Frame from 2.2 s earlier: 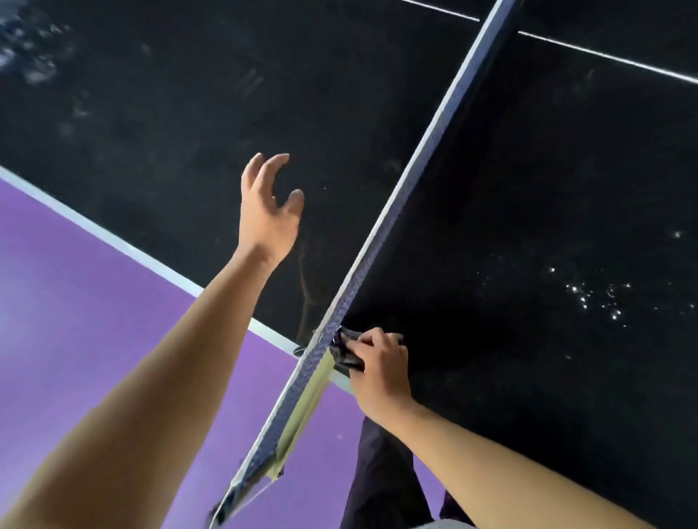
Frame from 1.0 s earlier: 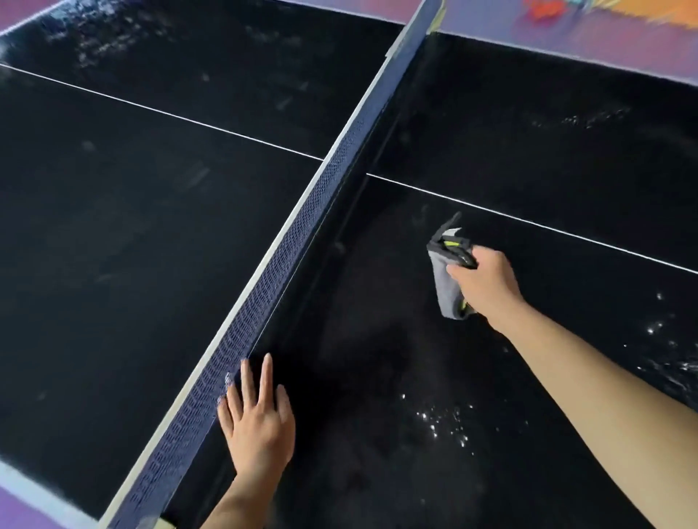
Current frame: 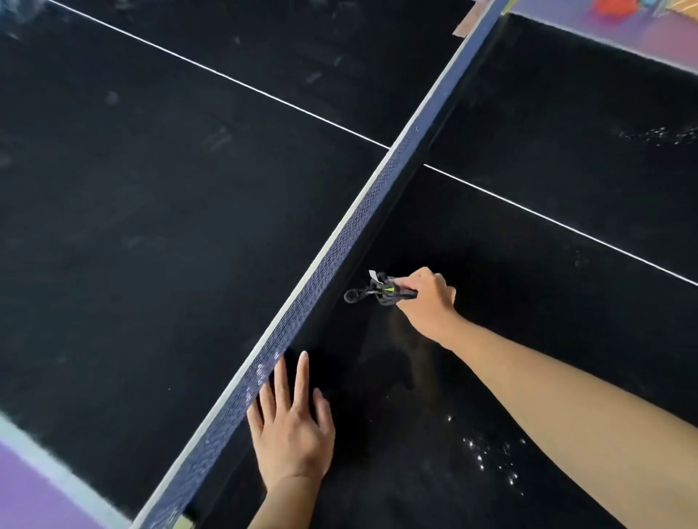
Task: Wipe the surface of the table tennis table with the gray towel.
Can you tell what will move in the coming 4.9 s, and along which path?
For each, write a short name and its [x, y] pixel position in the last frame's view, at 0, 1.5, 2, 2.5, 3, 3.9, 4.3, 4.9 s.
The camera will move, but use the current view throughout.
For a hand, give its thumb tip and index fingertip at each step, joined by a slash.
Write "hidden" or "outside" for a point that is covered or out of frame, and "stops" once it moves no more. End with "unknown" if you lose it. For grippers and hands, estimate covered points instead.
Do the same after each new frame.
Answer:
gray towel with yellow lining: [393, 290] [292, 409] outside outside [424, 422] [513, 213] [478, 293] outside
left hand: [318, 395]/[303, 358] outside outside outside [427, 418]/[423, 399] [497, 222]/[512, 212] [461, 307]/[481, 298] outside
right hand: [402, 296]/[385, 279] [298, 425]/[298, 407] outside outside [587, 523]/[630, 517] [580, 517]/[629, 518] [578, 520]/[623, 518] outside

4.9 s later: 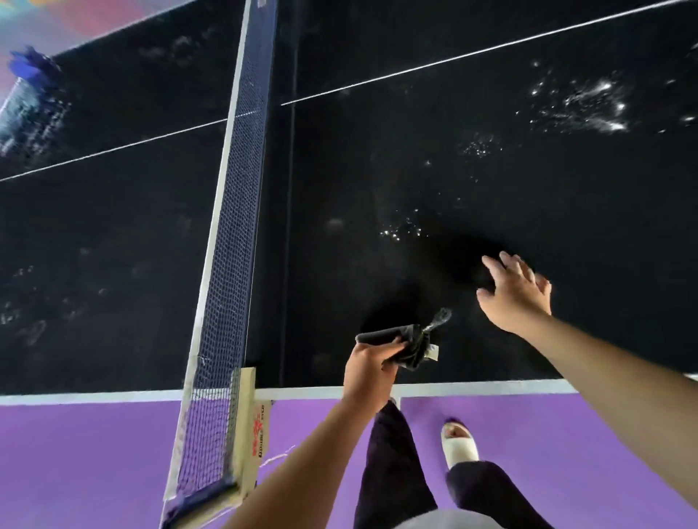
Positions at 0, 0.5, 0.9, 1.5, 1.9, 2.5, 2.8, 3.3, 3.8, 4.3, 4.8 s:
gray towel with yellow lining: [398, 344] [477, 421] [465, 403] [365, 269] [338, 119] [418, 77] [409, 119] [400, 206] [502, 349] [568, 407] [497, 359]
left hand: [391, 361]/[406, 341] [471, 422]/[475, 404] [459, 401]/[466, 379] [363, 268]/[365, 253] [336, 136]/[343, 134] [405, 85]/[418, 78] [398, 127]/[405, 119] [398, 218]/[407, 197] [493, 363]/[520, 345] [555, 405]/[570, 389] [476, 391]/[492, 377]
right hand: [483, 287]/[488, 257] [528, 406]/[522, 387] [490, 411]/[481, 390] [441, 267]/[437, 258] [474, 211]/[506, 197] [471, 214]/[504, 198] [473, 216]/[505, 201] [474, 217]/[505, 201] [570, 297]/[558, 283] [635, 426]/[626, 406] [462, 344]/[462, 366]

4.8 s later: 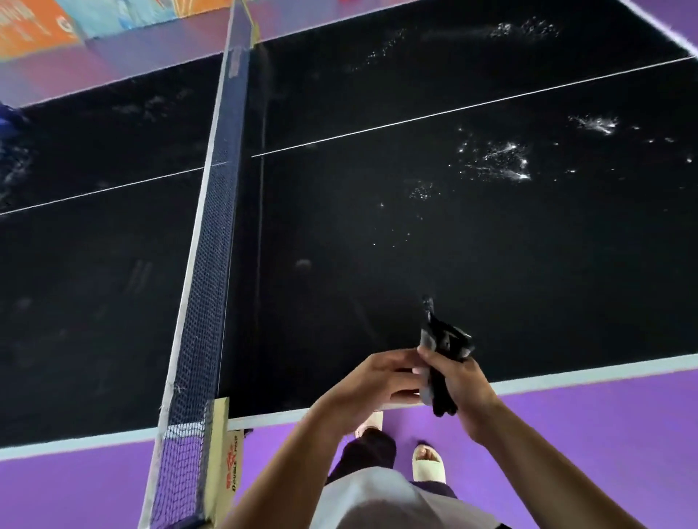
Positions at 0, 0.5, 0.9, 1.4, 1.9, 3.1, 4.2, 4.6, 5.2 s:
gray towel with yellow lining: [443, 360] [352, 273] [437, 402] [506, 272] [521, 360] [383, 136] [359, 357] [339, 297] [320, 319]
left hand: [427, 386]/[440, 374] [276, 340]/[275, 326] [319, 283]/[319, 273] [378, 277]/[386, 267] [357, 261]/[365, 253] [332, 250]/[303, 247] [290, 315]/[285, 303] [292, 342]/[281, 324] [290, 342]/[281, 321]
right hand: [415, 350]/[416, 369] [366, 291]/[349, 272] [465, 393]/[445, 395] [531, 285]/[512, 270] [545, 363]/[543, 355] [384, 140]/[380, 136] [369, 364]/[355, 357] [338, 301]/[337, 299] [327, 317]/[313, 316]

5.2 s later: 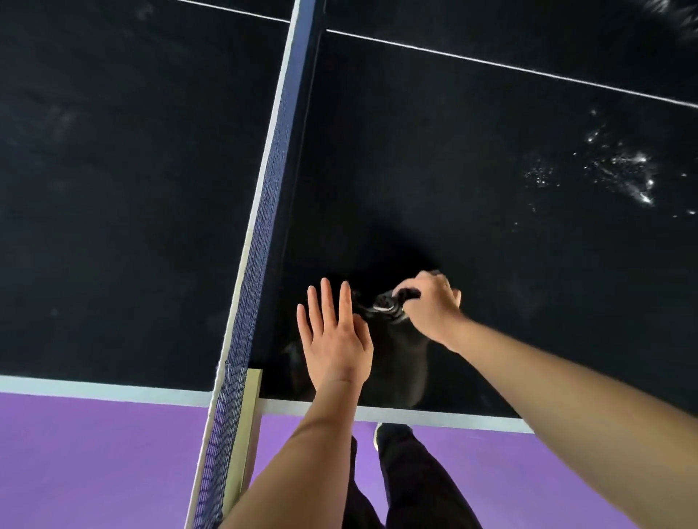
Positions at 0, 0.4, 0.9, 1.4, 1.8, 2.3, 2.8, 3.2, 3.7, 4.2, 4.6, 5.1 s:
gray towel with yellow lining: [399, 301] [421, 431] [544, 387] [624, 318] [657, 278] [626, 105] [590, 77] [534, 142] [488, 354] [594, 164] [534, 276] [520, 466]
left hand: [353, 318]/[339, 286] [348, 314]/[341, 295] [524, 400]/[517, 393] [599, 337]/[574, 302] [662, 275]/[647, 269] [506, 228]/[454, 197] [508, 252]/[451, 208] [510, 251]/[451, 210] [445, 296]/[432, 251] [435, 338]/[427, 280] [426, 371]/[430, 311] [428, 453]/[430, 397]
right hand: [412, 303]/[390, 295] [443, 448]/[425, 441] [560, 402]/[540, 376] [654, 352]/outside [647, 306]/[666, 260] [623, 111]/[618, 102] [598, 85]/[593, 74] [552, 150]/[530, 140] [509, 357]/[485, 350] [608, 178]/[590, 169] [547, 285]/[531, 270] [531, 485]/[524, 482]

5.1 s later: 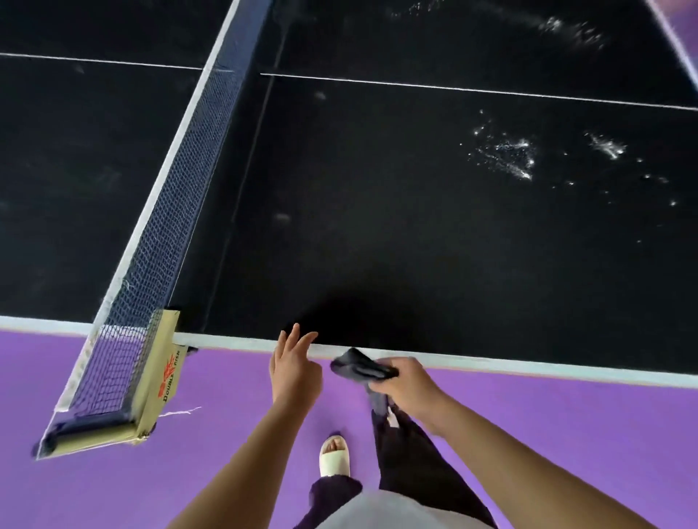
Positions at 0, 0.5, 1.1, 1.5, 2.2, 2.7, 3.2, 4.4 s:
gray towel with yellow lining: [365, 372] [564, 308] [562, 129] [492, 91] [482, 230] [540, 403] [607, 176] [511, 147]
left hand: [303, 372]/[313, 332] [472, 313]/[489, 310] [422, 201]/[401, 183] [422, 206]/[401, 188] [422, 206]/[400, 191] [436, 216]/[412, 196] [458, 206]/[431, 189] [455, 207]/[428, 188]
right hand: [373, 387]/[367, 384] [560, 314]/[542, 306] [564, 126]/[558, 124] [505, 93]/[491, 87] [500, 237]/[473, 230] [573, 393]/[553, 415] [610, 182]/[598, 172] [527, 151]/[510, 143]

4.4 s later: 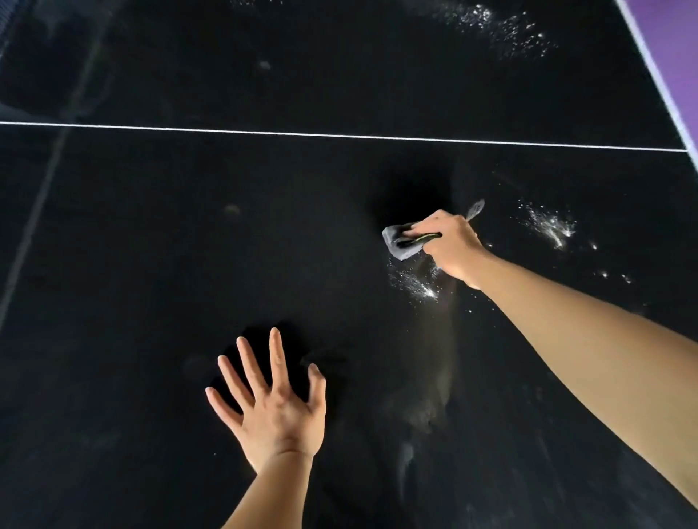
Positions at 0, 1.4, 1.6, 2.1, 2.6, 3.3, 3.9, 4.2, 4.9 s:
gray towel with yellow lining: [411, 239] [371, 373] [347, 516] [202, 481] outside outside hidden outside outside
left hand: [311, 370]/[269, 335] [308, 372]/[269, 336] [303, 383]/[276, 342] outside outside unknown
right hand: [435, 244]/[407, 234] [386, 381]/[366, 369] outside/[341, 521] [204, 494]/[200, 485] outside outside unknown

